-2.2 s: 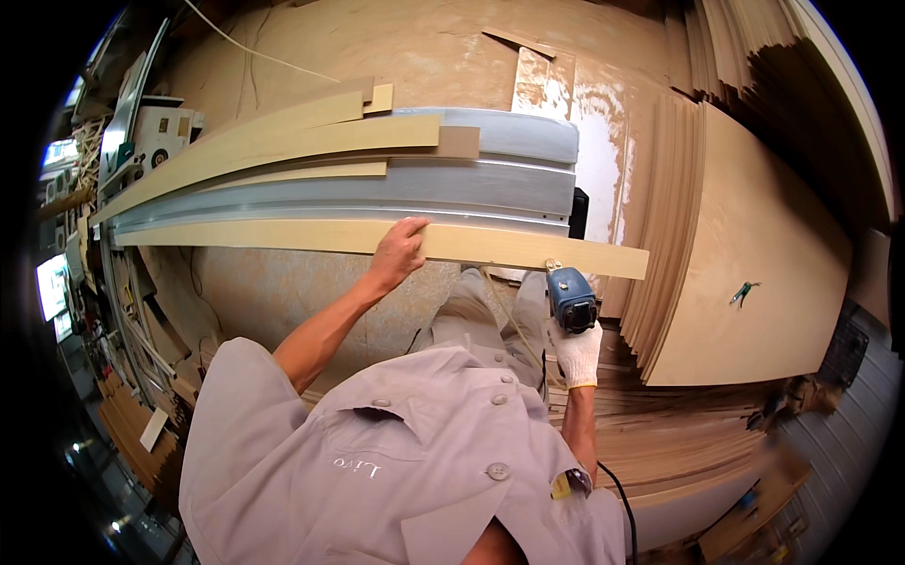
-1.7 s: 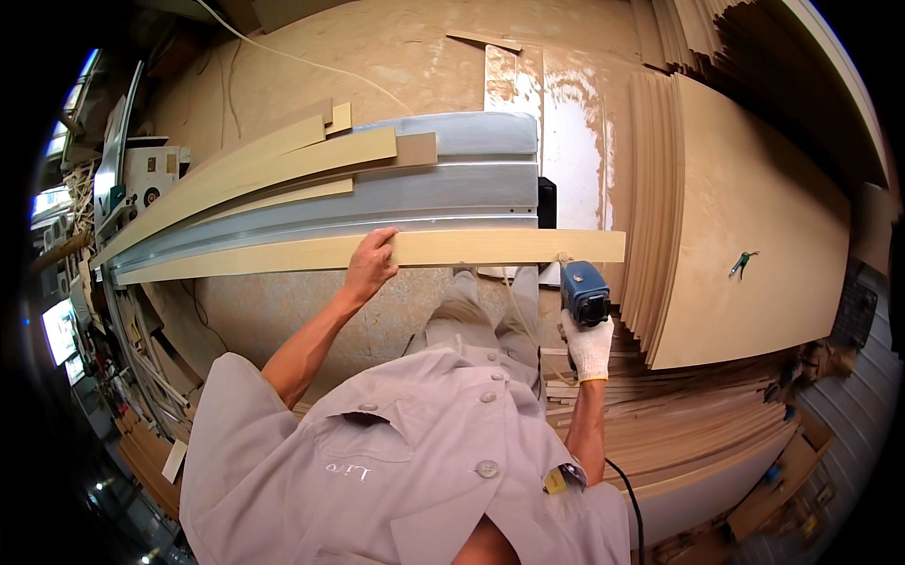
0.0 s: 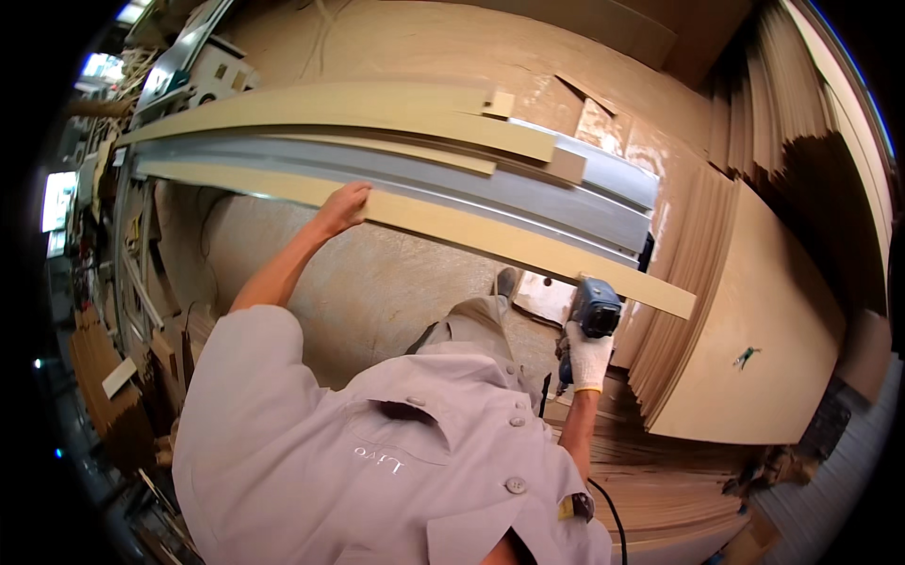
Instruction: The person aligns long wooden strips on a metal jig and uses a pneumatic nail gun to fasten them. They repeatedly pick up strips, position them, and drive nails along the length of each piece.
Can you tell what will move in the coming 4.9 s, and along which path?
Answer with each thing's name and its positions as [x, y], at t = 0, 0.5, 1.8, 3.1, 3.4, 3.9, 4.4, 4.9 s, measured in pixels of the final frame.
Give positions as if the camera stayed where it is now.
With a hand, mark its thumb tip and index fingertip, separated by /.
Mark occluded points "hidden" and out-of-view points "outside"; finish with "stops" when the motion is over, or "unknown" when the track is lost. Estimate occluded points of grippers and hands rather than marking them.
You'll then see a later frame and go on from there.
blue pneumatic nail gun: [594, 309] [459, 248] [393, 245] [383, 244] [413, 249] [449, 259] [492, 270] [536, 283]
left hand: [362, 217]/[360, 201] [371, 217]/[370, 204] [322, 218]/[324, 200] [334, 220]/[332, 206] [336, 219]/[333, 206] [329, 218]/[324, 205] [327, 217]/[321, 205] unknown
right hand: [573, 321]/[574, 323] [443, 266]/[444, 273] [373, 261]/[385, 253] [365, 259]/[381, 247] [390, 265]/[404, 256] [431, 279]/[444, 269] [470, 287]/[481, 285] [513, 297]/[522, 297]

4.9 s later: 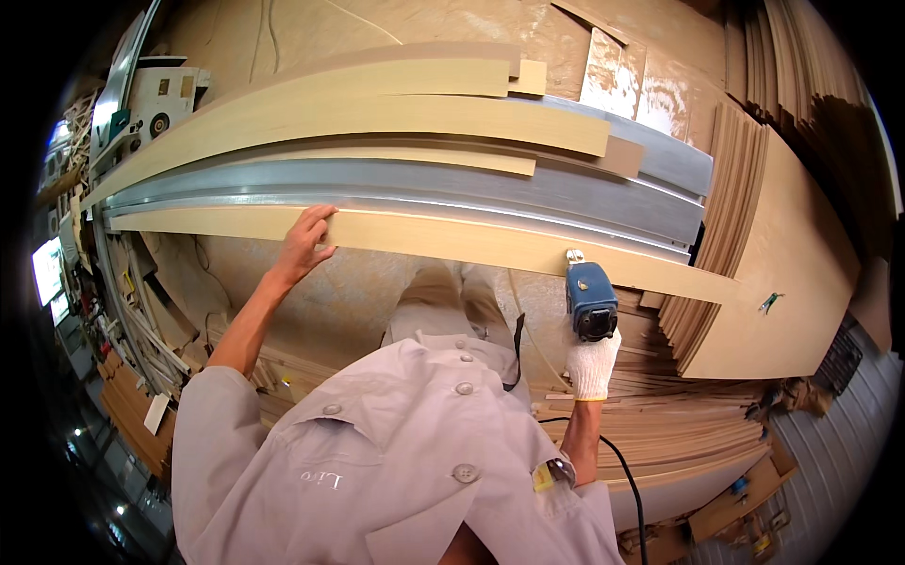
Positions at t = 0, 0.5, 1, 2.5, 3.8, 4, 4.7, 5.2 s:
blue pneumatic nail gun: [590, 298] [627, 301] [457, 288] [582, 307] [370, 310] [223, 252] [113, 258] [99, 240]
right hand: [567, 318]/[576, 314] [599, 319]/[610, 314] [446, 311]/[453, 305] [560, 327]/[568, 322] [354, 313]/[361, 314] [219, 267]/[231, 262] [107, 257]/[114, 254] [94, 238]/[100, 238]

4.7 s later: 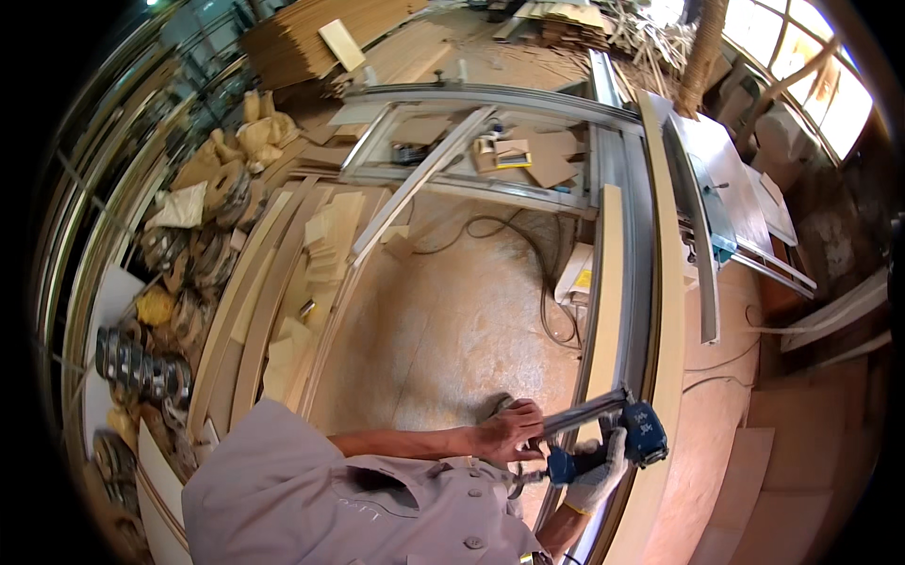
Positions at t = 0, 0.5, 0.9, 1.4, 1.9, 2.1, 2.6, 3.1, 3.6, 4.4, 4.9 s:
blue pneumatic nail gun: [615, 436] [646, 305] [623, 273] [610, 250] [605, 244] [598, 249] [589, 257] [579, 352] [550, 444] [535, 464] [513, 474]
strip of metal nails: hidden hidden hidden hidden hidden [523, 174] [584, 239] [587, 316] [573, 413] [571, 450] [543, 461]
left hand: [530, 452]/[529, 436] [486, 277]/[478, 273] [509, 179]/[508, 177] [511, 188]/[509, 185] [514, 182]/[512, 184] [518, 178]/[517, 175] [580, 235]/[577, 239] [590, 322]/[586, 317] [582, 420]/[566, 421] [572, 452]/[558, 439] [548, 457]/[537, 449]
right hand: [628, 430]/[618, 419] [656, 296]/[643, 289] [638, 266]/[629, 267] [626, 230]/[620, 236] [618, 225]/[612, 232] [613, 237]/[607, 244] [595, 256]/[588, 256] [577, 348]/[578, 338] [552, 439]/[562, 423] [529, 462]/[556, 462] [529, 466]/[543, 460]

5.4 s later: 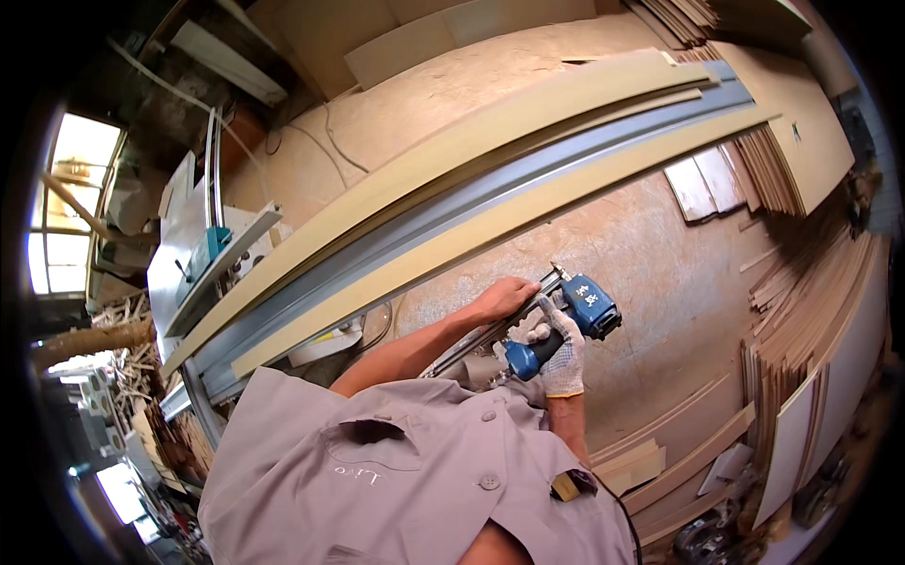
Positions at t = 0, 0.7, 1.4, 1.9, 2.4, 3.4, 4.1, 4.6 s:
blue pneumatic nail gun: [571, 311] [653, 309] [681, 249] [706, 220] [739, 208] [741, 201] stops
strip of metal nails: [544, 284] [627, 278] [664, 211] [686, 187] [717, 178] [719, 173] hidden hidden
left hand: [538, 284]/[531, 301] [621, 278]/[611, 291] [654, 219]/[656, 211] [680, 185]/[675, 186] [717, 183]/[707, 184] [720, 176]/[709, 172] [703, 192]/[708, 177] [699, 193]/[695, 189]
right hand: [559, 309]/[544, 297] [647, 304]/[633, 291] [673, 252]/[661, 247] [701, 226]/[685, 212] [736, 212]/[727, 207] [738, 205]/[727, 198] [732, 196]/[718, 188] [729, 189]/[716, 184]

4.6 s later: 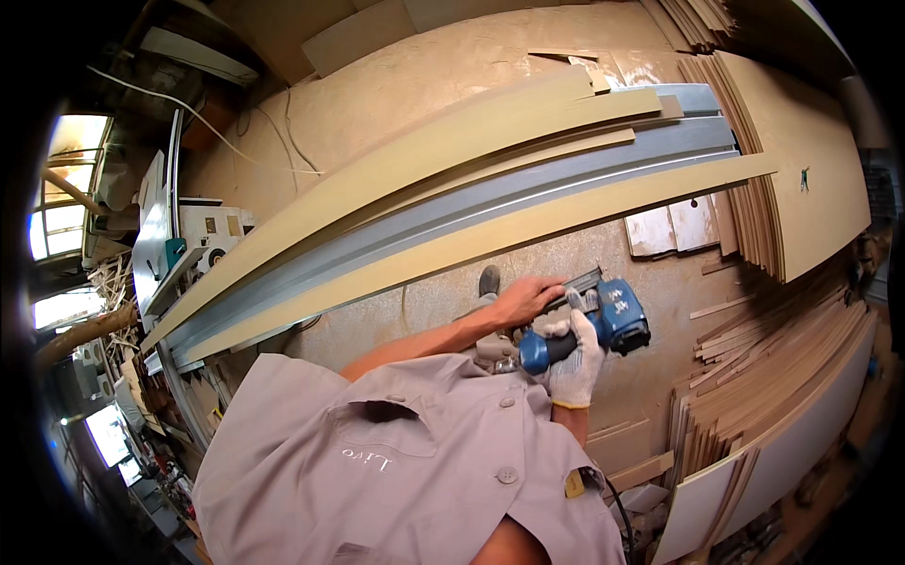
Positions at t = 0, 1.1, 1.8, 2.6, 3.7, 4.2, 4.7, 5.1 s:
blue pneumatic nail gun: [600, 318] [598, 313] [708, 247] [614, 249] [712, 216] [717, 213] [669, 224] [497, 268]
left hand: [557, 295]/[563, 282] [466, 261]/[490, 269] [520, 251]/[507, 211] [511, 257]/[503, 221] [500, 261]/[494, 225] [508, 257]/[499, 223] [490, 264]/[481, 230] [371, 307]/[361, 276]
right hand: [577, 315]/[569, 299] [587, 319]/[580, 314] [689, 256]/[690, 253] [616, 276]/[616, 265] [701, 235]/[702, 233] [705, 227]/[704, 223] [656, 232]/[657, 227] [488, 301]/[490, 297]

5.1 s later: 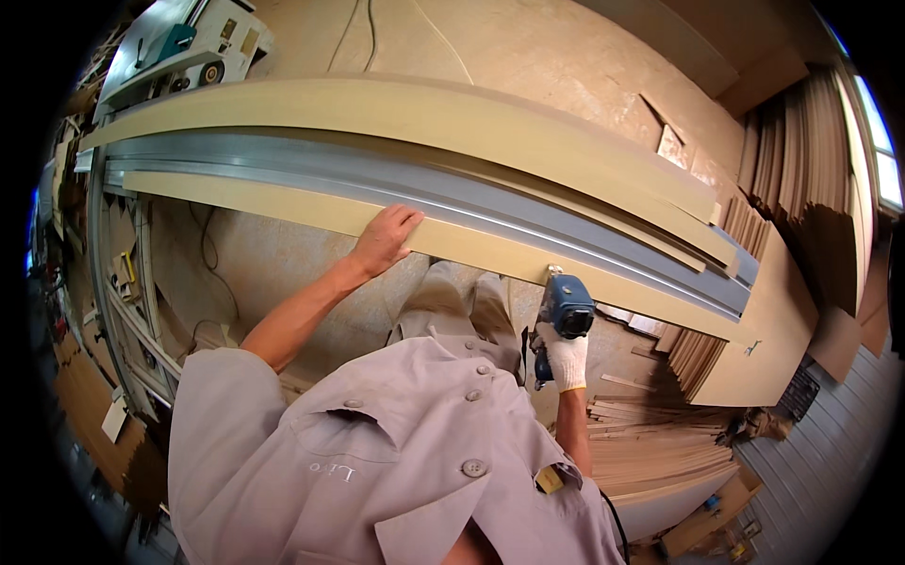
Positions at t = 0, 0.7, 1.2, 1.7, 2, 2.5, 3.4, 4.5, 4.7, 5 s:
blue pneumatic nail gun: [567, 305] [533, 307] [567, 310] [596, 314] [616, 318] [630, 322] [568, 313] [628, 335] [613, 331] [510, 294]
left hand: [406, 251]/[420, 216] [405, 255]/[422, 220] [401, 254]/[418, 220] [392, 249]/[411, 215] [388, 246]/[406, 213] [388, 244]/[405, 210] [403, 240]/[418, 209] [390, 240]/[408, 207] [401, 241]/[419, 205] [336, 227]/[348, 194]
right hand: [541, 327]/[544, 324] [509, 332]/[519, 330] [544, 332]/[552, 332] [576, 332]/[582, 331] [597, 334]/[602, 333] [610, 336]/[610, 332] [551, 331]/[553, 330] [606, 341]/[607, 336] [588, 334]/[591, 331] [482, 308]/[486, 302]

